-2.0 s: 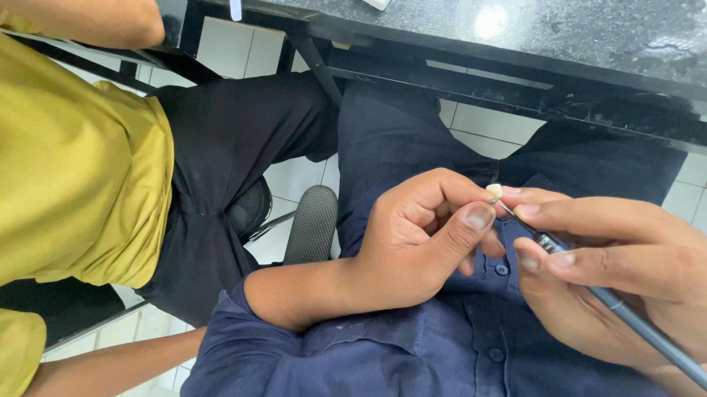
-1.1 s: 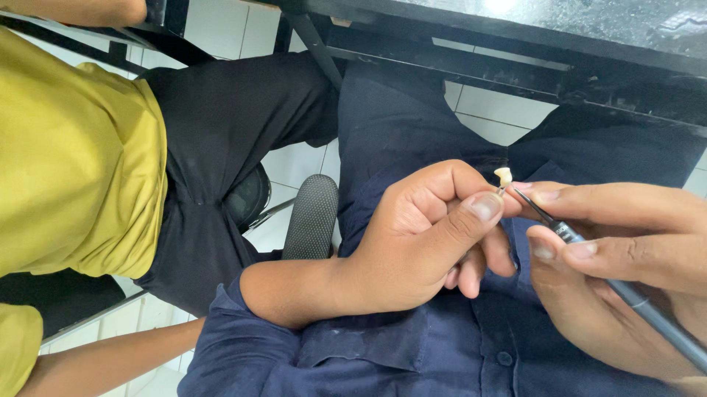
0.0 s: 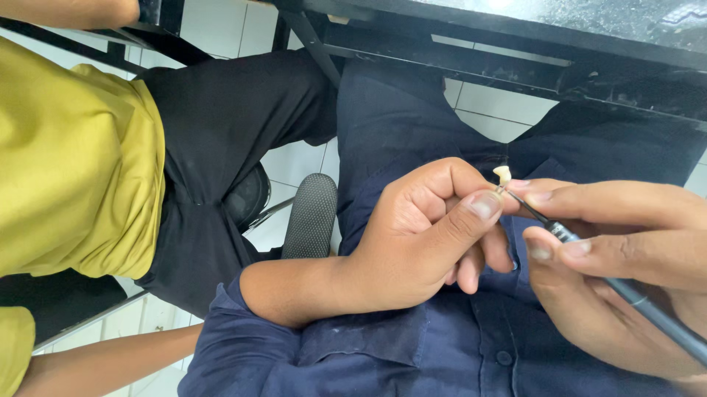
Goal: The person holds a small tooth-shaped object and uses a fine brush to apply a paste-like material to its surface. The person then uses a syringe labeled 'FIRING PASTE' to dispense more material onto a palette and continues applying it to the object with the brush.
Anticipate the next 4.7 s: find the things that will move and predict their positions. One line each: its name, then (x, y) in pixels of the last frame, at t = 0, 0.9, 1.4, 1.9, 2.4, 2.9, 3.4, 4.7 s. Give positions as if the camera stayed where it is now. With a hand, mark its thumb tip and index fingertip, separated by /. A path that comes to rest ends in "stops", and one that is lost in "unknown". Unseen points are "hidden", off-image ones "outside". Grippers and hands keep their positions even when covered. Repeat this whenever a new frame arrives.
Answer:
fine brush with gray handle: (613, 282) (615, 281) (618, 281) (622, 280) (618, 283) (646, 252) (616, 297) (623, 303)
small ivory tooth crown: (503, 174) (505, 176) (506, 177) (507, 176) (507, 177) (506, 214) (496, 232) (505, 232)
metal tweezers: (498, 191) (500, 193) (502, 194) (502, 193) (502, 194) (491, 226) (483, 242) (491, 239)
left hand: (484, 197)/(499, 222) (486, 201)/(499, 222) (486, 201)/(499, 222) (488, 201)/(501, 222) (488, 201)/(501, 222) (471, 231)/(486, 240) (476, 249)/(485, 246) (486, 251)/(488, 235)
right hand: (535, 231)/(594, 224) (538, 236)/(592, 229) (539, 231)/(594, 225) (545, 237)/(597, 229) (549, 236)/(599, 226) (608, 250)/(616, 225) (563, 281)/(606, 281) (562, 270)/(586, 282)

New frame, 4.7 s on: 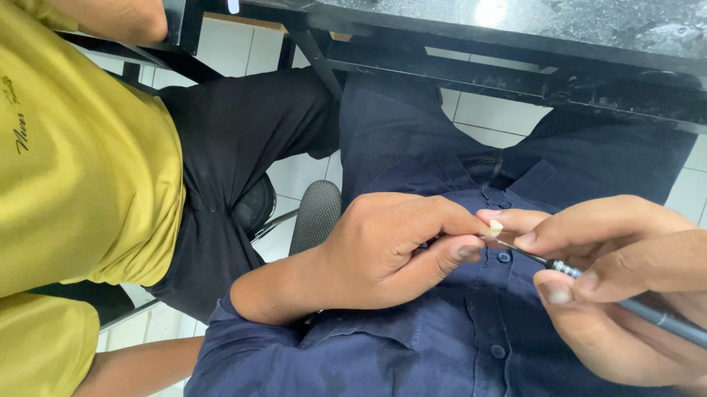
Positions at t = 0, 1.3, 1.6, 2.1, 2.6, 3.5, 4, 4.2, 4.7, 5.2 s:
right hand: (551, 265)/(572, 275) (563, 267)/(596, 256) (553, 254)/(576, 255) (566, 261)/(604, 255) (564, 263)/(599, 254) (558, 260)/(588, 263) (567, 256)/(596, 259) (569, 253)/(602, 255) (565, 263)/(598, 261) (573, 259)/(610, 258)

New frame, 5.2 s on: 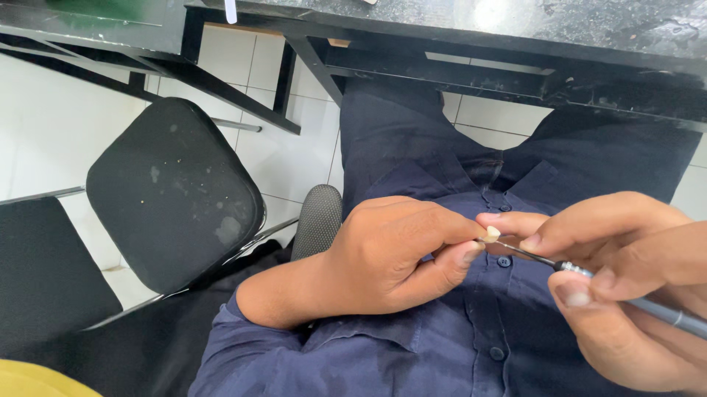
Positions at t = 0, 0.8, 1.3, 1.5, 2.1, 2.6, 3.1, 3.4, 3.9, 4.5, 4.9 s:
fine brush with gray handle: (610, 289) (603, 292) (603, 285) (607, 284) (602, 287) (596, 294) (597, 284) (591, 292) (590, 291) (605, 283) (582, 327)
small ivory tooth crown: (492, 234) (487, 231) (488, 232) (489, 231) (486, 225) (483, 223) (481, 216) (480, 212) (480, 212) (479, 219) (449, 287)
metal tweezers: (479, 241) (475, 239) (476, 240) (476, 239) (474, 233) (471, 231) (470, 225) (468, 221) (469, 221) (466, 228) (419, 217)
left hand: (473, 251)/(482, 235) (471, 250)/(475, 235) (470, 253)/(478, 237) (470, 251)/(475, 238) (465, 244)/(467, 247) (466, 243)/(461, 245) (454, 233)/(469, 253) (454, 231)/(463, 255) (455, 233)/(466, 254) (457, 239)/(471, 251) (442, 231)/(462, 260)
right hand: (571, 259)/(608, 258) (558, 261)/(594, 257) (560, 261)/(600, 254) (564, 260)/(599, 253) (553, 256)/(584, 247) (545, 261)/(573, 255) (546, 259)/(580, 251) (529, 259)/(560, 264) (525, 265)/(564, 270) (556, 271)/(588, 267) (532, 316)/(568, 311)

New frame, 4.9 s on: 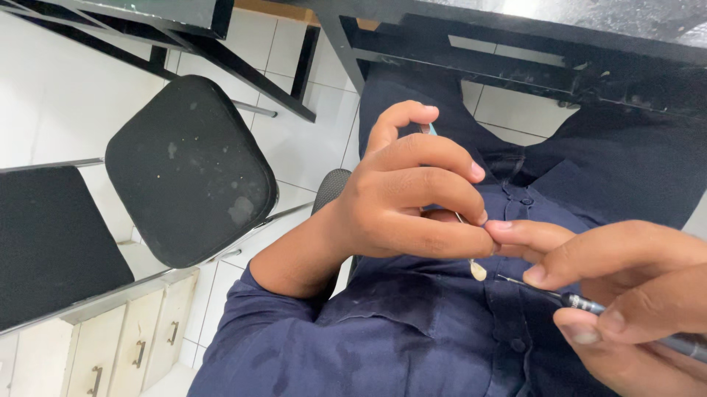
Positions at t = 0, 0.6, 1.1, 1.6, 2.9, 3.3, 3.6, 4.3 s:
fine brush with gray handle: (619, 320) (602, 333) (601, 330) (603, 319) (601, 334) stops
metal tweezers: (451, 198) (433, 185) stops
left hand: (473, 214)/(493, 245) (470, 212)/(477, 241) (469, 217)/(472, 244) (474, 224)/(473, 245) (475, 231)/(475, 250) (476, 231)/(475, 250) (471, 228)/(473, 248) (472, 226)/(473, 244)
right hand: (563, 307)/(605, 303) (531, 312)/(565, 329) (536, 300)/(574, 327) (548, 305)/(589, 334) (540, 313)/(590, 332) (525, 308)/(551, 323) (527, 300)/(557, 321) (545, 317)/(573, 336)

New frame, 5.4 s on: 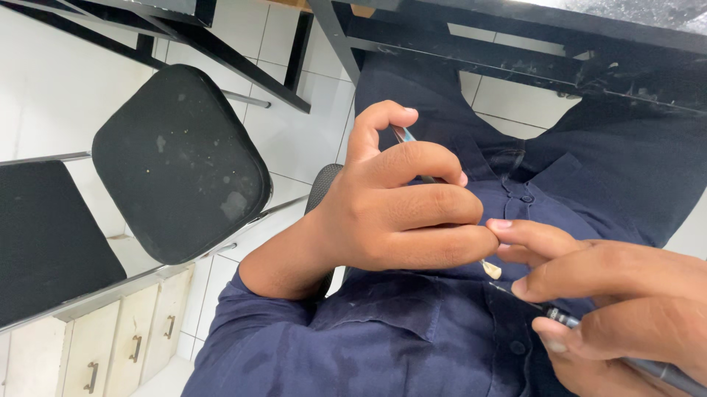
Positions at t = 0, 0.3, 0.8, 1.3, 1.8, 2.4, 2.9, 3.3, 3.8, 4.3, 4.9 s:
fine brush with gray handle: (602, 339) (611, 316) (603, 315) (601, 320) (599, 318) (601, 322) (601, 336) (603, 336) (604, 331) (601, 338) (597, 332)
small ivory tooth crown: (492, 270) (491, 284) (485, 291) (486, 291) (485, 289) (484, 291) (483, 284) (485, 286) (484, 285) (483, 286) (477, 288)
metal tweezers: (432, 181) (419, 195) (416, 207) (417, 207) (415, 206) (410, 202) (410, 197) stops
left hand: (476, 225)/(471, 240) (463, 233)/(454, 254) (450, 237)/(428, 258) (453, 243)/(433, 261) (454, 243)/(438, 261) (452, 231)/(453, 260) (456, 229)/(464, 255) (457, 230)/(462, 254) (458, 234)/(466, 256) (463, 238)/(463, 254) (457, 234)/(470, 259)
right hand: (526, 303)/(539, 315) (574, 305)/(591, 311) (560, 308)/(567, 315) (543, 303)/(570, 312) (553, 305)/(588, 320) (539, 300)/(557, 309) (531, 295)/(528, 300) (529, 308)/(505, 274) (540, 319)/(570, 336) (534, 307)/(514, 281) (527, 312)/(506, 281)

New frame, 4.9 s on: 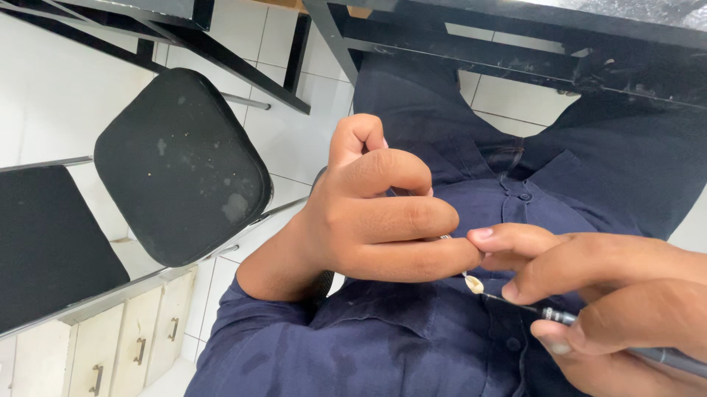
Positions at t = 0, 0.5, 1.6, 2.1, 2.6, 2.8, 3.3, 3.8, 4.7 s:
fine brush with gray handle: (597, 329) (600, 330) (594, 332) (596, 331) (601, 319) (603, 317) (606, 308) (604, 320) (603, 325)
left hand: (454, 232)/(466, 256) (458, 228)/(470, 256) (454, 228)/(463, 254) (451, 228)/(462, 255) (462, 230)/(462, 253) (465, 239)/(472, 256) (456, 245)/(471, 251) (463, 244)/(474, 251) (461, 236)/(474, 248)
right hand: (526, 309)/(505, 279) (552, 315)/(586, 342) (533, 320)/(580, 346) (511, 288)/(524, 304) (547, 312)/(562, 335) (544, 312)/(571, 318) (553, 287)/(536, 285) (522, 287)/(517, 291) (541, 314)/(511, 258)

